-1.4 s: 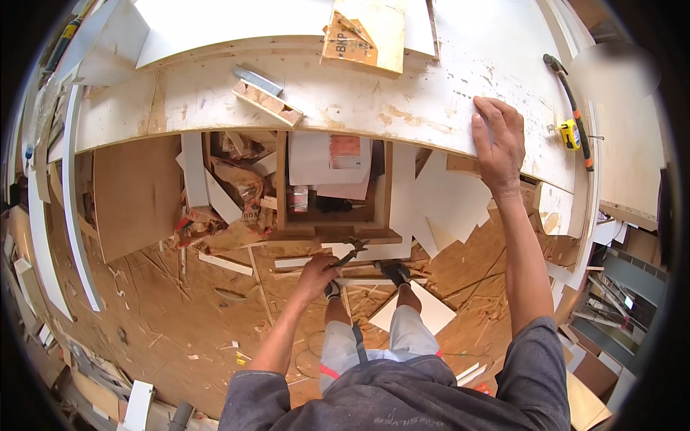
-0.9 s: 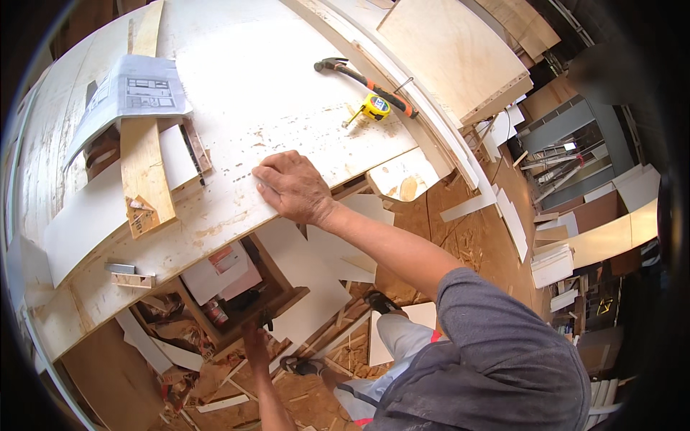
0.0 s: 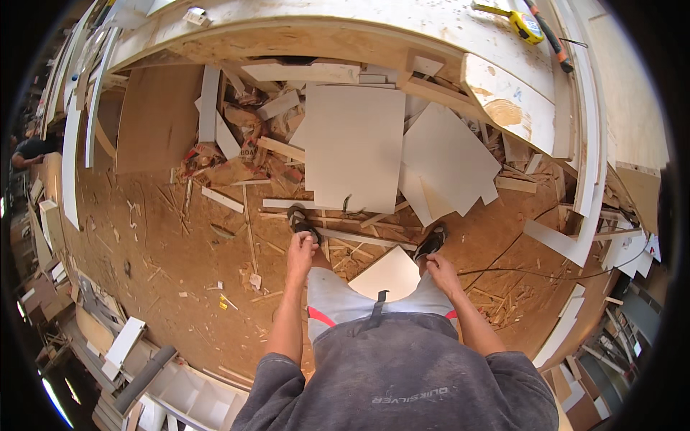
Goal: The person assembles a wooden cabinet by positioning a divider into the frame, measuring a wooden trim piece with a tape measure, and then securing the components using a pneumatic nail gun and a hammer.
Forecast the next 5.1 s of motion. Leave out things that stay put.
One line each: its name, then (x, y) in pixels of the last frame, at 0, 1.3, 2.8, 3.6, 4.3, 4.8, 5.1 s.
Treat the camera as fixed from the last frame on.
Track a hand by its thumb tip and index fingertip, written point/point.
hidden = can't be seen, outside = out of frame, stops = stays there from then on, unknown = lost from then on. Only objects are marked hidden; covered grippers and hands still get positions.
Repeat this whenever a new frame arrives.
black-handled pliers: hidden hidden (638, 156) (635, 157) (642, 175) (647, 183) (637, 168)
white divider panel: (354, 149) (357, 144) (413, 157) stops
left hand: (308, 236)/(309, 233) (288, 275)/(282, 272) (630, 222)/(630, 197) (536, 224)/(527, 202) (660, 216)/(658, 195) unknown
right hand: (428, 261)/(427, 256) (353, 222)/(355, 216) (638, 157)/(629, 160) (635, 157)/(628, 161) (646, 173)/(641, 174) (650, 179)/(648, 181) (642, 166)/(634, 163)

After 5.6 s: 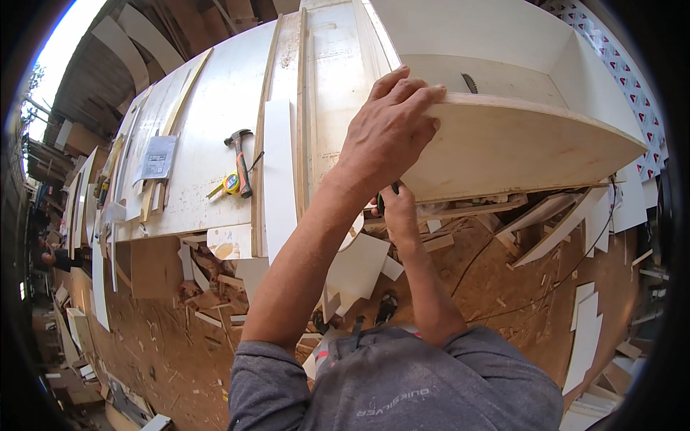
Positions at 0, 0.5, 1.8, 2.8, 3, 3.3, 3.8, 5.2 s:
black-handled pliers: (388, 194) (254, 197) (362, 258) (195, 198) (190, 205) stops
left hand: (434, 122)/(441, 90) (415, 115)/(432, 91) (353, 263)/(356, 252) (190, 193)/(194, 197) (189, 212)/(184, 211) (209, 264)/(201, 259) (235, 257)/(217, 248) (267, 266)/(256, 265)
right hand: (382, 175)/(374, 184) (261, 200)/(244, 216) (350, 265)/(359, 241) (399, 341)/(412, 329) (412, 348)/(422, 339) (424, 327)/(430, 320) (494, 285)/(493, 284) (484, 301)/(482, 301)

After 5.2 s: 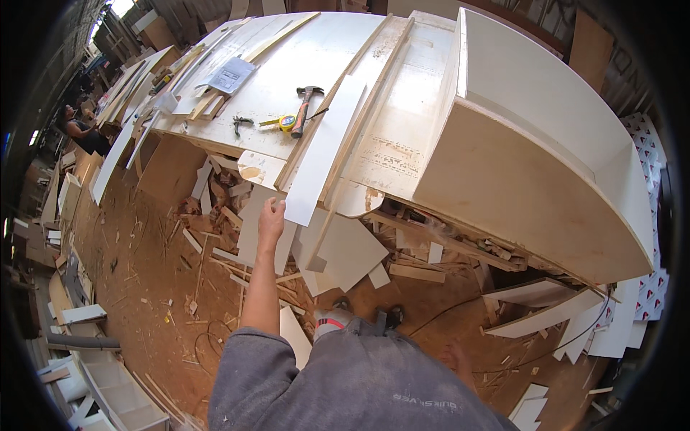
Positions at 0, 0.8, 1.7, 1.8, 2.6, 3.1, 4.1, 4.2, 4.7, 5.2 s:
white divider panel: (254, 234) (254, 234) (254, 234) (254, 234) (254, 234) (264, 229) (219, 252) (214, 264) (202, 291) (221, 117)
left hand: (283, 200)/(274, 196) (296, 312)/(295, 314) (308, 316)/(308, 317) (310, 312)/(309, 313) (297, 335)/(291, 331) (288, 338)/(284, 336) (278, 330)/(279, 331) (259, 341)/(265, 341) (222, 347)/(235, 344) (180, 249)/(197, 222)
right hand: (447, 340)/(445, 340) (427, 305)/(428, 303) (448, 302)/(448, 302) (450, 305)/(451, 307) (283, 293)/(288, 297) (291, 264)/(298, 267) (253, 265)/(258, 267) (252, 277)/(256, 279) (250, 325)/(259, 318) (469, 366)/(456, 295)

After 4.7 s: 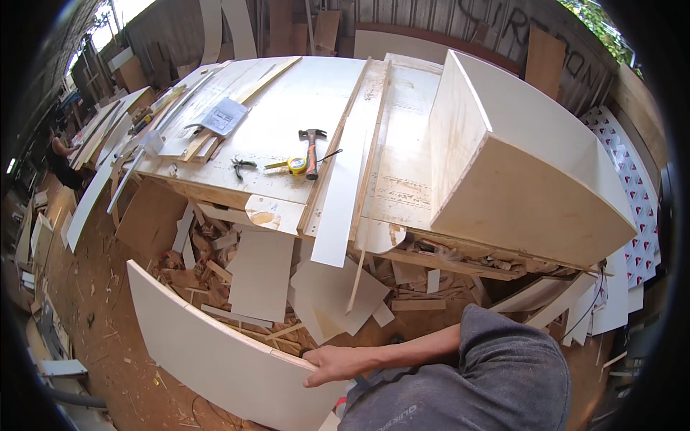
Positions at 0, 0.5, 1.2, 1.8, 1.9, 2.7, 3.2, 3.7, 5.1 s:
white divider panel: (221, 353) (292, 144) (662, 213) (645, 183) (638, 177) (613, 149) (605, 133) (586, 143) (566, 155)
left hand: (246, 411)/(257, 406) (246, 304)/(245, 270) (600, 128)/(585, 105) (555, 162)/(544, 153) (554, 163)/(543, 153) (574, 189)/(562, 170) (567, 192)/(568, 178) stops
right hand: (309, 381)/(309, 372) (571, 308)/(546, 269) unknown

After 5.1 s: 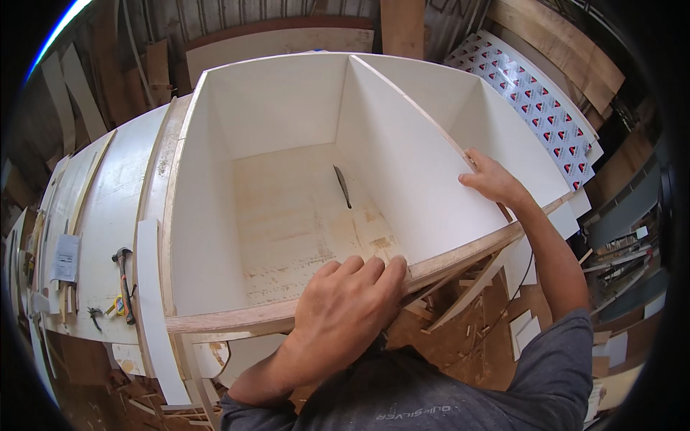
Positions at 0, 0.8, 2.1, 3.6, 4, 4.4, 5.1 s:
white divider panel: (410, 167) (406, 170) (385, 167) (397, 154) (394, 148) stops
left hand: (393, 287)/(391, 271) (399, 284)/(389, 260) (394, 290)/(387, 260) (468, 249)/(475, 221) (436, 308)/(447, 289) (177, 381)/(164, 377) (162, 383)/(175, 392)
right hand: (463, 176)/(466, 157) (447, 164)/(447, 146) (431, 163)/(433, 155) (492, 238)/(481, 210) (496, 226)/(485, 190) (525, 221)/(524, 193) (444, 337)/(436, 313)

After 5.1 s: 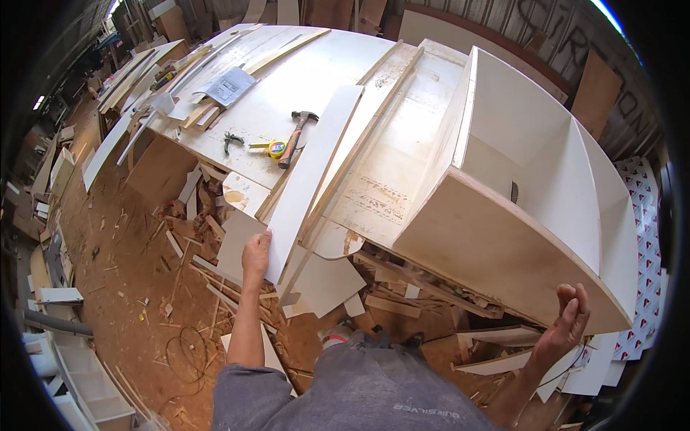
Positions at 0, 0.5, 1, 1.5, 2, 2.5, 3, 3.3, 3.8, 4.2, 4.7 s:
long white trim strip: (309, 178) (372, 203) (351, 203) (345, 197) (340, 196) (349, 183) (347, 186) (346, 198) (345, 197) (347, 199) (353, 205)
yellow tape measure: (277, 150) (277, 150) (277, 150) (271, 140) (227, 136) (385, 271) (422, 299) (406, 306) (412, 342) (380, 295) (379, 309)
left hand: (270, 229)/(271, 246) (337, 262)/(339, 266) (274, 166)/(273, 144) (273, 155)/(267, 136) (236, 154)/(220, 129) (365, 299)/(379, 248) (395, 275)/(398, 239) (394, 256)/(396, 263) (308, 147)/(303, 147) (339, 265)/(330, 253) (356, 269)/(353, 261)
right hand: (571, 305)/(574, 286) (370, 275)/(370, 271) (360, 257)/(360, 259) (363, 252)/(362, 252) (363, 260)/(374, 250) (357, 274)/(366, 248) (413, 300)/(399, 269) (410, 307)/(392, 279) (414, 341)/(406, 327) (385, 282)/(376, 280) (377, 299)/(376, 295)

